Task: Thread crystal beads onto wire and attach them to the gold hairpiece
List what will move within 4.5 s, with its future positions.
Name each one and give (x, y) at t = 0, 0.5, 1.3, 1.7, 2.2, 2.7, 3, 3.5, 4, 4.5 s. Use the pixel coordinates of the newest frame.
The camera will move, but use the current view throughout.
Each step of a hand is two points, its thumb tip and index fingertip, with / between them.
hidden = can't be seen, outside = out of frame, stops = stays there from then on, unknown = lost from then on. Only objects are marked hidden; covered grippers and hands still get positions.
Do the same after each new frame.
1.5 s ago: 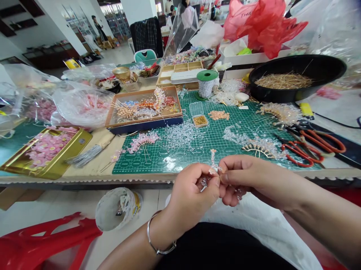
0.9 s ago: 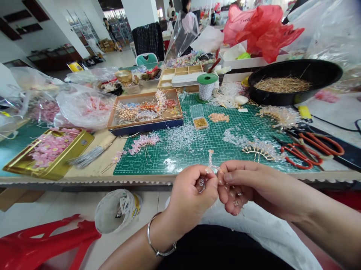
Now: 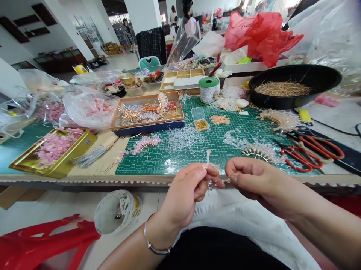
crystal bead wire sprig: (217, 177) (212, 169) (220, 177) (220, 176) (220, 174) (221, 175) (221, 176) (222, 175) (226, 175) (225, 175)
left hand: (206, 169)/(216, 175) (212, 175)/(213, 174) (222, 182)/(218, 188) (221, 184)/(219, 189) (227, 188)/(223, 191) (226, 189)/(223, 192) (228, 193)/(224, 198) (230, 188)/(229, 192) (231, 191)/(226, 191) (233, 190)/(229, 192)
right hand: (226, 179)/(236, 183) (226, 181)/(237, 185) (228, 172)/(228, 188) (226, 181)/(226, 192) (233, 189)/(234, 197) (233, 189)/(232, 198) (236, 191)/(236, 202) (230, 187)/(229, 193) (234, 190)/(228, 192) (233, 187)/(232, 195)

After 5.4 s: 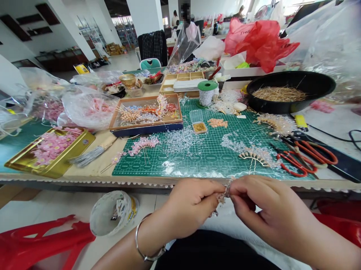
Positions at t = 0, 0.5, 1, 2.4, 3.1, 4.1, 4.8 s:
crystal bead wire sprig: (225, 194) (222, 193) (223, 198) (219, 183) (212, 216) hidden (215, 223)
left hand: (221, 197)/(237, 202) (216, 197)/(222, 202) (224, 200)/(217, 216) (210, 220)/(213, 221) (213, 181)/(215, 185) (204, 214)/(217, 204) (218, 211)/(210, 202)
right hand: (235, 194)/(234, 203) (226, 188)/(225, 193) (221, 200)/(233, 201) (222, 175)/(226, 184) (215, 208)/(227, 219) (208, 196)/(216, 204) (219, 216)/(228, 231)

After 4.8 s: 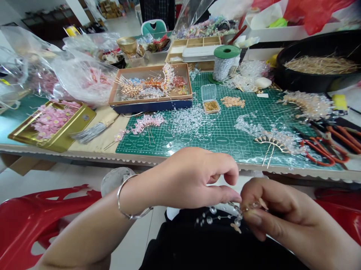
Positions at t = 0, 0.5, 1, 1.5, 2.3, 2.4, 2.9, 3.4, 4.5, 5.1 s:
crystal bead wire sprig: (235, 213) (240, 189) (235, 179) (240, 231) (231, 179) (232, 181) (243, 217) (242, 196) (231, 166) (228, 165)
left hand: (242, 202)/(229, 190) (249, 217)/(245, 217) (232, 219)/(237, 232) (249, 198)/(243, 194) (230, 221)/(233, 222) (232, 219)/(234, 219) (245, 202)/(223, 199) (263, 202)/(240, 193) (229, 163)/(225, 168) (225, 168)/(214, 168)
right hand: (240, 207)/(248, 222) (254, 194)/(252, 196) (250, 186)/(243, 182) (260, 236)/(253, 236) (249, 193)/(234, 189) (249, 196)/(234, 193) (265, 229)/(245, 225) (252, 192)/(250, 201) (242, 174)/(246, 187) (230, 171)/(233, 185)

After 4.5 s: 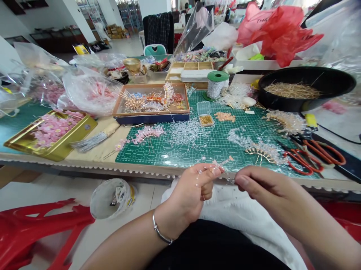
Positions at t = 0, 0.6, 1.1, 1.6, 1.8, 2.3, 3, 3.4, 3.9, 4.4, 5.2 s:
crystal bead wire sprig: (225, 173) (222, 172) (226, 182) (231, 193) (232, 193) (221, 176) (215, 170) (212, 168) (212, 161) (218, 174) (223, 173)
left hand: (223, 169)/(220, 174) (219, 174)/(211, 175) (227, 189)/(230, 187) (226, 190)/(217, 193) (228, 187)/(220, 192) (219, 174)/(212, 178) (213, 169)/(211, 173) (210, 164)/(208, 169) (210, 160)/(209, 165) (213, 174)/(211, 179) (222, 173)/(218, 176)
right hand: (234, 179)/(238, 191) (224, 177)/(227, 190) (222, 205)/(210, 199) (223, 190)/(216, 187) (227, 192)/(216, 186) (232, 194)/(236, 186) (216, 184)/(219, 198) (218, 183)/(218, 191) (212, 173)/(214, 187) (234, 174)/(236, 185) (233, 185)/(226, 182)

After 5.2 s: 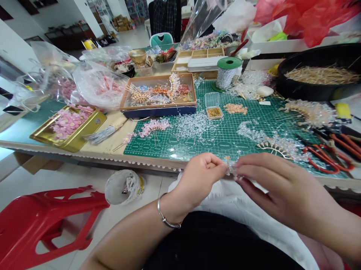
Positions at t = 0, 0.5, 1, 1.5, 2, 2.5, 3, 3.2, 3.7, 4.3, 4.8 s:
crystal bead wire sprig: (231, 168) (231, 174) (240, 187) (245, 179) (257, 184) (318, 201) outside outside outside outside outside
gold hairpiece with crystal beads: (277, 147) (277, 147) (277, 147) (277, 147) (277, 147) (277, 147) (277, 147) (277, 147) (289, 146) (270, 133) (247, 137)
left hand: (230, 168)/(225, 171) (229, 172)/(226, 176) (238, 182)/(233, 184) (240, 179)/(237, 186) (249, 182)/(245, 188) (273, 200)/(274, 198) (271, 140)/(266, 148) (292, 155)/(276, 156) (301, 144)/(292, 147) (306, 147)/(291, 138) (264, 143)/(266, 145)
right hand: (241, 180)/(234, 178) (245, 179)/(243, 165) (238, 184)/(232, 185) (246, 179)/(250, 182) (261, 181)/(265, 182) (280, 202)/(259, 173) (357, 176)/(347, 193) outside outside outside outside

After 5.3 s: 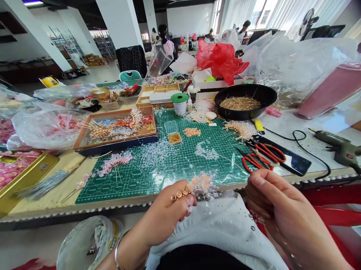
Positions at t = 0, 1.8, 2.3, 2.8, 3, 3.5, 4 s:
gold hairpiece with crystal beads: (193, 189) (243, 97) (244, 97) (251, 93) (251, 93) (251, 91) (246, 81)
red-handled pliers: (266, 151) hidden (264, 148) (281, 113) (273, 111) (273, 105) (273, 136)
left hand: (192, 197)/(193, 208) (264, 97)/(258, 99) (263, 96)/(256, 98) (263, 94)/(256, 95) (264, 93)/(258, 95) (260, 92)/(258, 93) (271, 81)/(266, 84)

